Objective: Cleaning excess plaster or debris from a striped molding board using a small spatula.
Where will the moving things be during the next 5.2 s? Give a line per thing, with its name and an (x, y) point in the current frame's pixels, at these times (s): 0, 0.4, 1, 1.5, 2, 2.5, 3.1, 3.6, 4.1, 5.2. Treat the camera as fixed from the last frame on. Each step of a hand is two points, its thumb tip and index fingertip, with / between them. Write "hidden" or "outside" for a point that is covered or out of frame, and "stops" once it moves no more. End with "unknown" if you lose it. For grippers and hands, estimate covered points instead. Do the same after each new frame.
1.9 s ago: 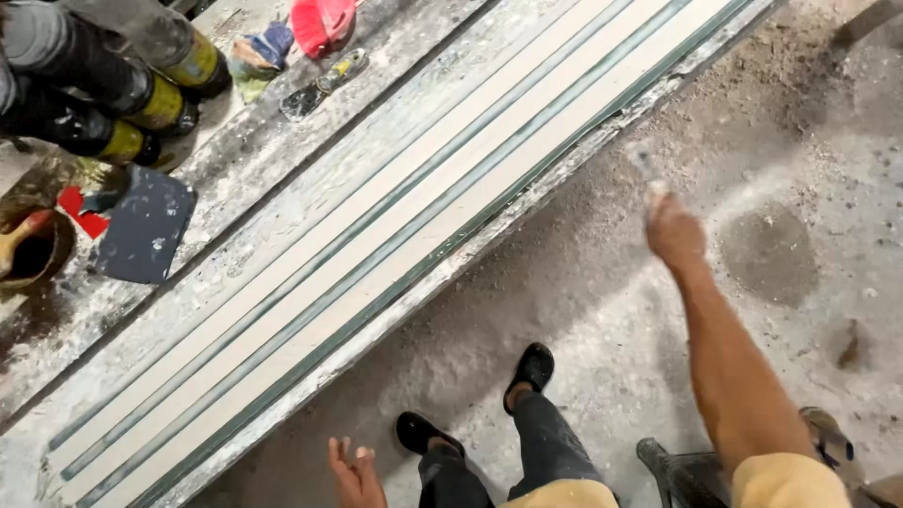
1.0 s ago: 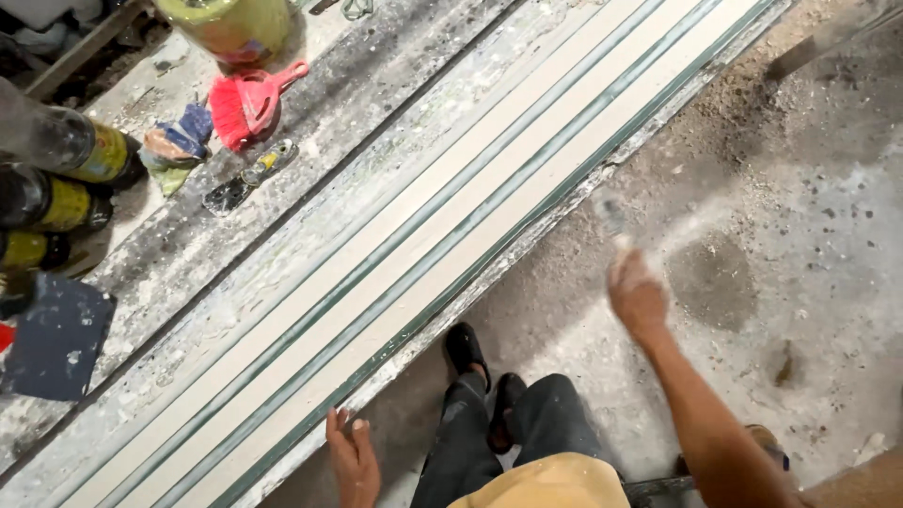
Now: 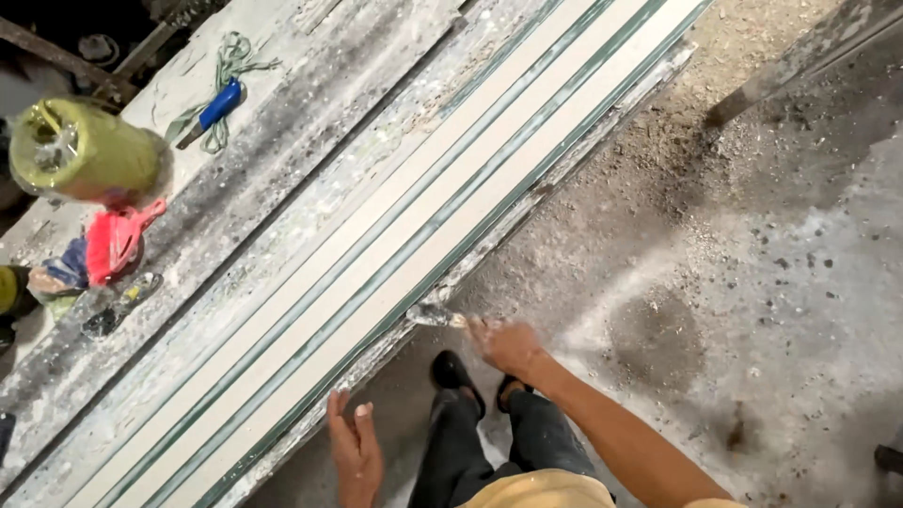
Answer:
small metal spatula: (444, 317) (665, 141) (582, 224) (637, 202) (807, 79) (828, 169) (580, 248) (610, 192) (572, 225) (644, 142)
left hand: (360, 410)/(333, 392) (354, 381)/(328, 372) (397, 284)/(372, 270) (498, 285)/(467, 277) (529, 279)/(497, 281) (768, 204)/(754, 195) (554, 266)/(532, 258) (509, 304)/(475, 296) (523, 282)/(485, 273) (536, 282)/(496, 271)
right hand: (480, 342)/(468, 319) (674, 173)/(683, 178) (598, 240)/(591, 210) (656, 216)/(652, 187) (814, 101)/(814, 112) (818, 174)/(821, 191) (623, 248)/(607, 247) (626, 211)/(632, 205) (612, 228)/(612, 216) (664, 167)/(670, 157)

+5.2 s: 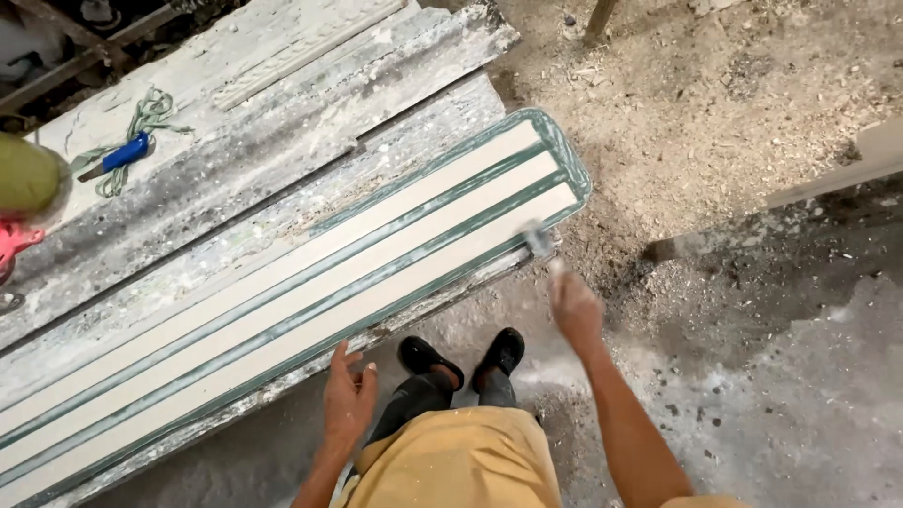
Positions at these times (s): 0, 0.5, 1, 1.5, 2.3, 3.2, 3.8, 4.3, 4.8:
small metal spatula: (545, 251) (609, 215) (526, 255) (627, 224) (607, 153) (520, 178) (482, 199) (495, 200) (439, 223)
left hand: (370, 365)/(341, 339) (373, 368)/(344, 344) (368, 357)/(333, 338) (373, 356)/(338, 346) (309, 355)/(302, 393) (308, 337)/(284, 372) (309, 344)/(284, 374) (308, 343)/(281, 372) (302, 343)/(275, 370)
right hand: (552, 283)/(565, 274) (604, 242)/(615, 244) (550, 285)/(553, 265) (624, 257)/(632, 250) (613, 166)/(621, 143) (542, 178)/(528, 171) (497, 198)/(479, 192) (510, 197)/(491, 193) (457, 224)/(442, 218)

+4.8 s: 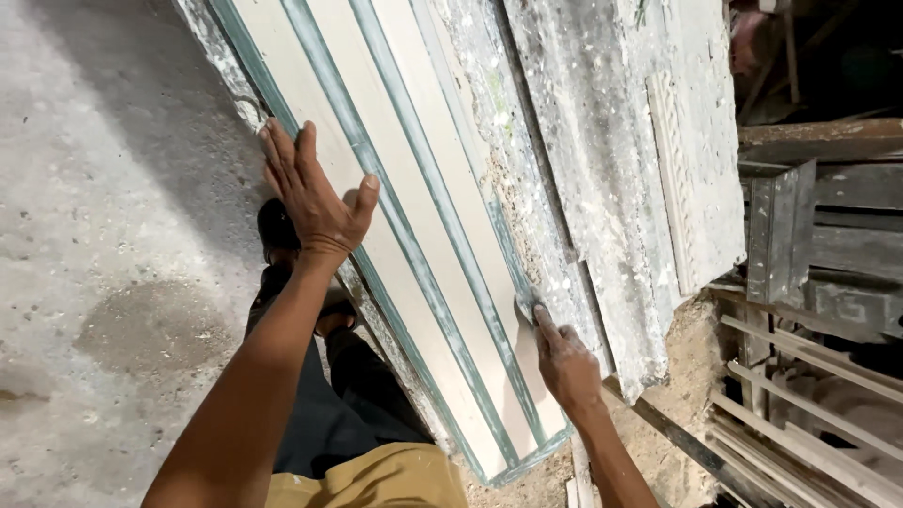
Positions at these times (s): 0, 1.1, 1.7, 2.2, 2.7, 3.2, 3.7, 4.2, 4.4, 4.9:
small metal spatula: (533, 310) (488, 179) (502, 234) (501, 195) (475, 143) (465, 87) (471, 70) (478, 83) (488, 144) (488, 104)
left hand: (369, 177)/(303, 123) (373, 177)/(314, 124) (381, 174)/(321, 120) (381, 171)/(324, 118) (382, 170)/(324, 120) (386, 172)/(330, 118) (392, 169)/(338, 114) (389, 168)/(336, 114) (390, 162)/(336, 108) (396, 160)/(348, 109)
right hand: (540, 337)/(538, 311) (494, 195)/(495, 180) (504, 244)/(509, 225) (505, 211)/(509, 192) (480, 161)/(486, 142) (475, 114)/(478, 100) (476, 84)/(481, 73) (487, 100)/(490, 89) (490, 167)/(497, 145) (489, 118)/(495, 105)

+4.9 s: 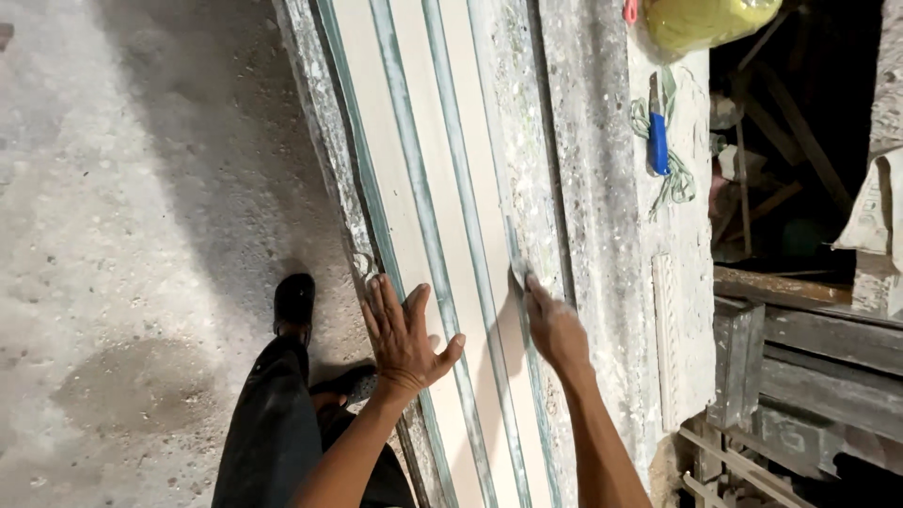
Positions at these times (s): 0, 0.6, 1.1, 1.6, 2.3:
small metal spatula: (525, 279) (512, 197) (543, 318) (557, 341) (518, 313)
left hand: (458, 334)/(419, 285) (463, 337)/(426, 289) (400, 268)/(354, 246) (364, 208)/(288, 186) (370, 214)/(299, 176)
right hand: (528, 294)/(529, 278) (518, 211)/(520, 196) (553, 331)/(549, 314) (565, 369)/(564, 342) (527, 337)/(524, 315)

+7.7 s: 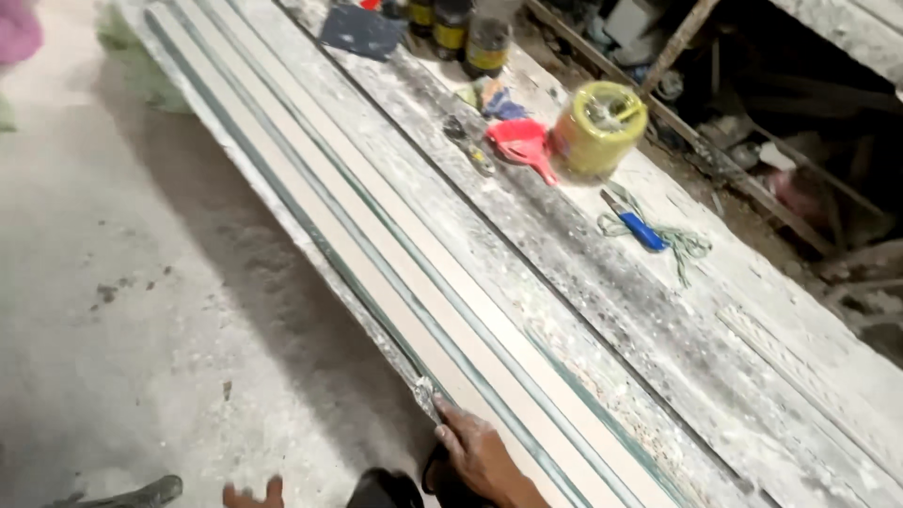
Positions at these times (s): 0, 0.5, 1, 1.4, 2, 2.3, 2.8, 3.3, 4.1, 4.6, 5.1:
small metal spatula: (429, 398) (569, 413) (521, 380) (518, 376) (511, 386) (508, 386) (489, 353) (487, 336) (503, 361) (508, 370) (518, 385)
right hand: (441, 422)/(437, 392) (576, 426)/(576, 407) (529, 391)/(528, 376) (523, 393)/(526, 374) (519, 406)/(520, 389) (514, 404)/(517, 388) (496, 369)/(500, 353) (493, 350)/(499, 340) (508, 375)/(511, 361) (515, 390)/(517, 372) (527, 404)/(529, 385)

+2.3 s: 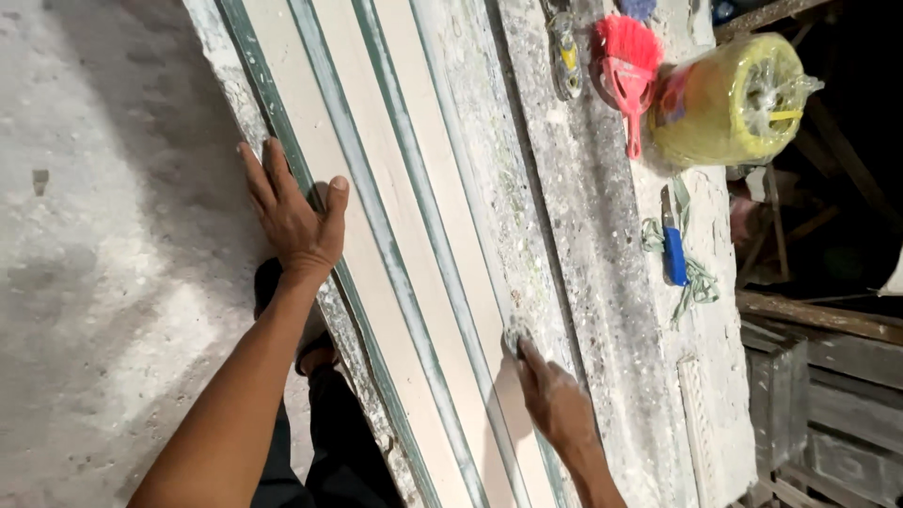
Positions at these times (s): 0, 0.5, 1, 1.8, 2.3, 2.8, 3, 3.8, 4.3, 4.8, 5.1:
small metal spatula: (518, 341) (507, 299) (511, 277) (521, 312) (522, 322) (531, 344) (545, 363) (524, 299) (513, 265) (506, 230) (526, 282)
left hand: (341, 181)/(267, 139) (342, 185)/(273, 144) (345, 184)/(276, 143) (346, 187)/(275, 148) (353, 190)/(283, 150) (355, 185)/(285, 148) (354, 184)/(284, 148) (357, 190)/(292, 155) (356, 200)/(294, 165) stops
right hand: (523, 369)/(527, 343) (515, 327)/(520, 302) (518, 303)/(522, 283) (527, 335)/(530, 312) (528, 352)/(533, 326) (539, 371)/(544, 345) (545, 386)/(551, 360) (525, 318)/(530, 294) (518, 288)/(524, 267) (513, 252)/(518, 233) (524, 288)/(528, 268)

